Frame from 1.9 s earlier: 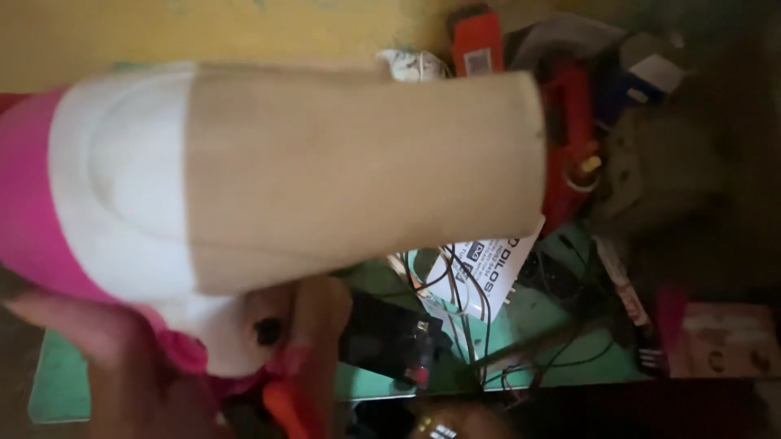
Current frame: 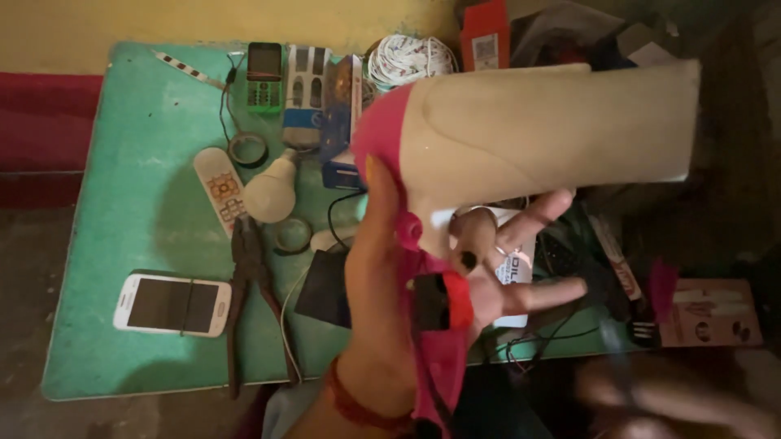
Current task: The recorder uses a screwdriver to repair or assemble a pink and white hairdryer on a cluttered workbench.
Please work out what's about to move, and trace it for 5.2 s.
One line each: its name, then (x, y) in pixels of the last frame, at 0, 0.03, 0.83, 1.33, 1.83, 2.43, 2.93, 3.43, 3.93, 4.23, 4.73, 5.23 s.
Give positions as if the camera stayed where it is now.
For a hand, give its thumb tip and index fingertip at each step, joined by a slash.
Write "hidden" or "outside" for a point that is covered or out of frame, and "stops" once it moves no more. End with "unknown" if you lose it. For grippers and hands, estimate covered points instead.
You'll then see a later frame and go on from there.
pink and white hairdryer: (476, 146) (476, 147) (520, 179) (498, 231) (498, 173) (498, 170) (477, 163) (497, 178) (532, 208) (535, 207) (528, 206) (524, 204)
yellow-handled screwdriver: hidden hidden (550, 336) (585, 350) (631, 369) (590, 337) (543, 310) (563, 337) (563, 355) (570, 343) (565, 337) (553, 326)
left hand: (361, 162)/(511, 158) (363, 164)/(516, 163) (361, 188)/(487, 199) (291, 259)/(404, 198) (412, 172)/(497, 196) (452, 178)/(483, 176) (441, 176)/(474, 192) (457, 189)/(481, 181) (516, 233)/(520, 207) (519, 235)/(520, 208) (518, 233)/(512, 202) (514, 233)/(507, 205)
right hand: (598, 433)/(591, 401) (598, 433)/(591, 401) (520, 342)/(527, 326) (551, 328)/(545, 345) (680, 323)/(664, 301) (623, 295)/(606, 283) (519, 290)/(502, 296) (526, 309)/(529, 285) (506, 324)/(510, 307) (518, 326)/(520, 315) (519, 328)/(519, 312) (525, 317)/(501, 301)

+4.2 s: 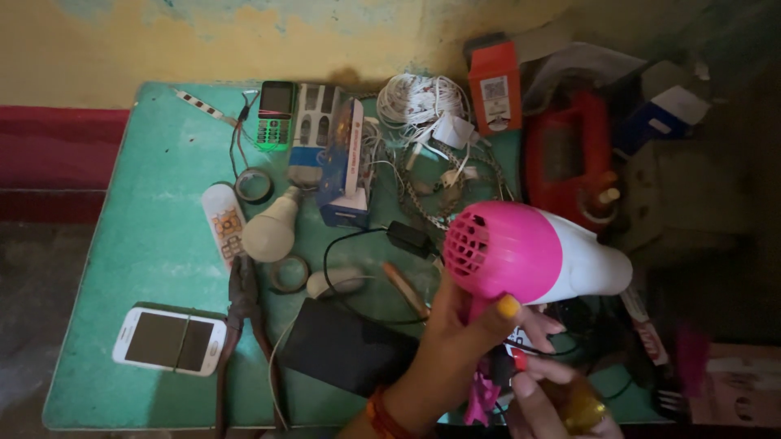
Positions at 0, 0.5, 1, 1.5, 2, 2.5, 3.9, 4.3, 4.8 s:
pink and white hairdryer: (537, 257) (530, 255) (526, 252) (519, 251) (509, 249) (523, 257) (551, 284) (545, 268) (553, 272)
yellow-handled screwdriver: (581, 409) (575, 400) (563, 386) (557, 382) (557, 384) (574, 391) (570, 401) (572, 398) (549, 393)
left hand: (507, 297)/(515, 262) (508, 293)/(507, 254) (505, 291)/(503, 257) (504, 285)/(499, 251) (503, 280)/(489, 232) (513, 295)/(498, 232) (534, 336)/(518, 239) (517, 311)/(515, 246) (514, 305)/(519, 251)
right hand: (523, 384)/(525, 370) (525, 385)/(524, 366) (531, 373)/(506, 353) (528, 366)/(498, 345) (521, 371)/(522, 348) (535, 377)/(538, 339) (510, 377)/(517, 369) (529, 385)/(528, 363) (512, 384)/(509, 364)

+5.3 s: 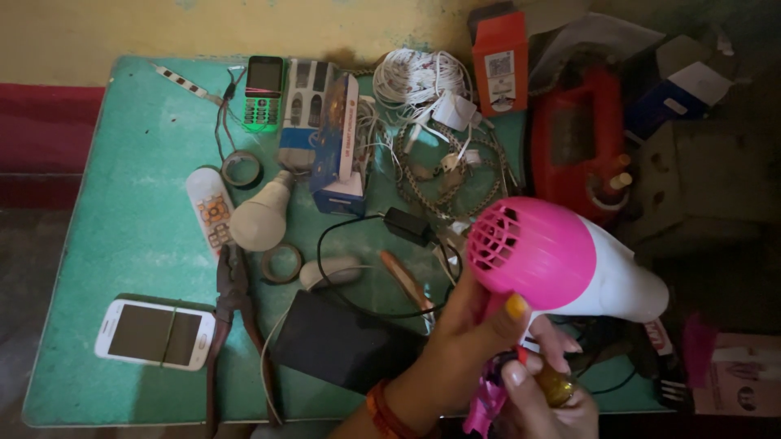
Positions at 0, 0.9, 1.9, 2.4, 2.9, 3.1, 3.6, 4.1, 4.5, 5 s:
pink and white hairdryer: (561, 263) (559, 260) (550, 250) (523, 230) (538, 233) (535, 233) (536, 236) (527, 232) (527, 233) (535, 234)
yellow-handled screwdriver: (553, 385) (555, 391) hidden hidden (642, 404) (635, 403) (612, 409) (521, 385) (527, 379) (545, 381)
left hand: (519, 297)/(536, 251) (510, 285)/(534, 256) (495, 272)/(531, 247) (455, 236)/(516, 238) (467, 243)/(528, 239) (463, 241)/(529, 240) (462, 240)/(529, 239) (498, 261)/(524, 240) (485, 252)/(518, 238) (484, 255)/(509, 236)

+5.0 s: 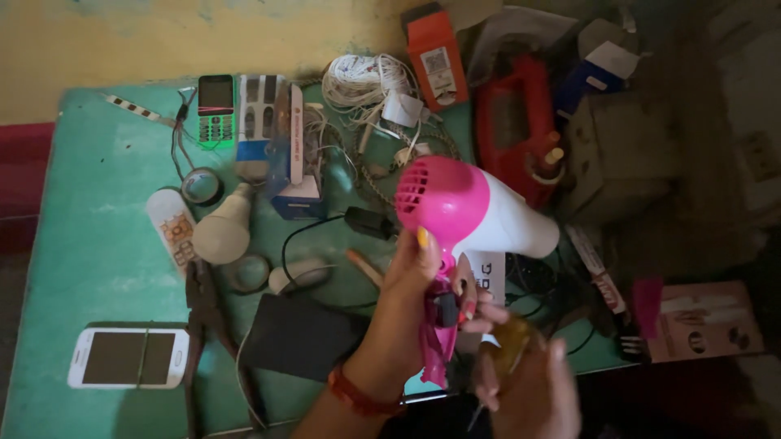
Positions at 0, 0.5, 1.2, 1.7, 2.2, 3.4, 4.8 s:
pink and white hairdryer: (472, 211) (465, 209) (460, 208) (461, 209) (476, 214) (469, 216) (551, 269)
yellow-handled screwdriver: (508, 350) (554, 343) (562, 330) (537, 342) (543, 343) (575, 325) (654, 366)
left hand: (425, 235)/(453, 217) (411, 233)/(434, 218) (409, 227)/(437, 216) (417, 231)/(436, 213) (431, 242)/(446, 213) (433, 238)/(454, 211) (483, 256)/(510, 273)
right hand: (563, 343)/(490, 310) (573, 308)/(553, 289) (596, 327)/(562, 295) (575, 344)/(569, 332) (585, 343)/(570, 325) (606, 359)/(595, 333) (601, 330)/(612, 308)

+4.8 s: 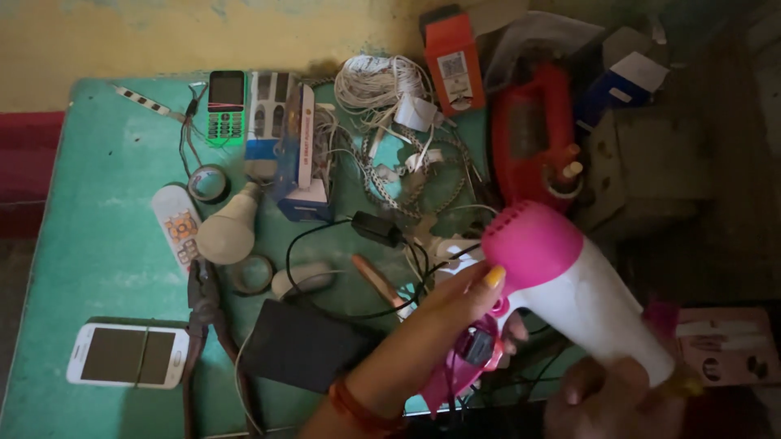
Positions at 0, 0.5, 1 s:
pink and white hairdryer: (564, 283) (552, 287) (451, 259)
yellow-handled screwdriver: (669, 390) (630, 388) (598, 386)
left hand: (493, 267)/(520, 285) (465, 265)/(493, 290) (459, 258)/(488, 288)

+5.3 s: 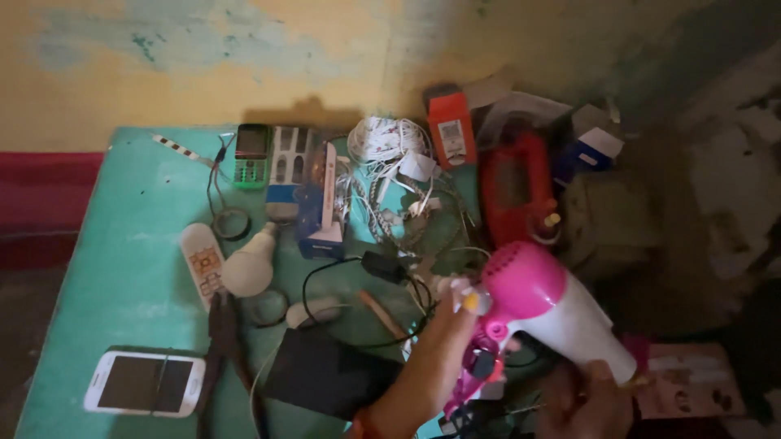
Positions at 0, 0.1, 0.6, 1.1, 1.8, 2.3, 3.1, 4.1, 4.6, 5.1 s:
pink and white hairdryer: (549, 305) (560, 307) (523, 315) (482, 285) (479, 279) (473, 277) (466, 274) (491, 292) (476, 288) (473, 285)
yellow-handled screwdriver: (628, 385) (599, 383) (552, 387) (538, 383) (508, 414) (484, 438) (484, 432) (485, 398) (500, 389) (637, 411)
left hand: (462, 302)/(485, 296) (485, 319)/(470, 277) (515, 371)/(489, 276) (483, 319)/(467, 266) (452, 296)/(459, 271) (454, 306)/(454, 268) (448, 297)/(452, 267) (476, 312)/(469, 273) (441, 294)/(439, 274) (438, 282)/(443, 264)
right hand: (596, 365)/(580, 349) (603, 357)/(580, 337) (578, 347)/(544, 341) (575, 367)/(523, 345) (470, 405)/(475, 378) (466, 418)/(467, 378) (465, 409)/(465, 368) (457, 389)/(454, 364) (489, 395)/(479, 361) (669, 401)/(605, 381)

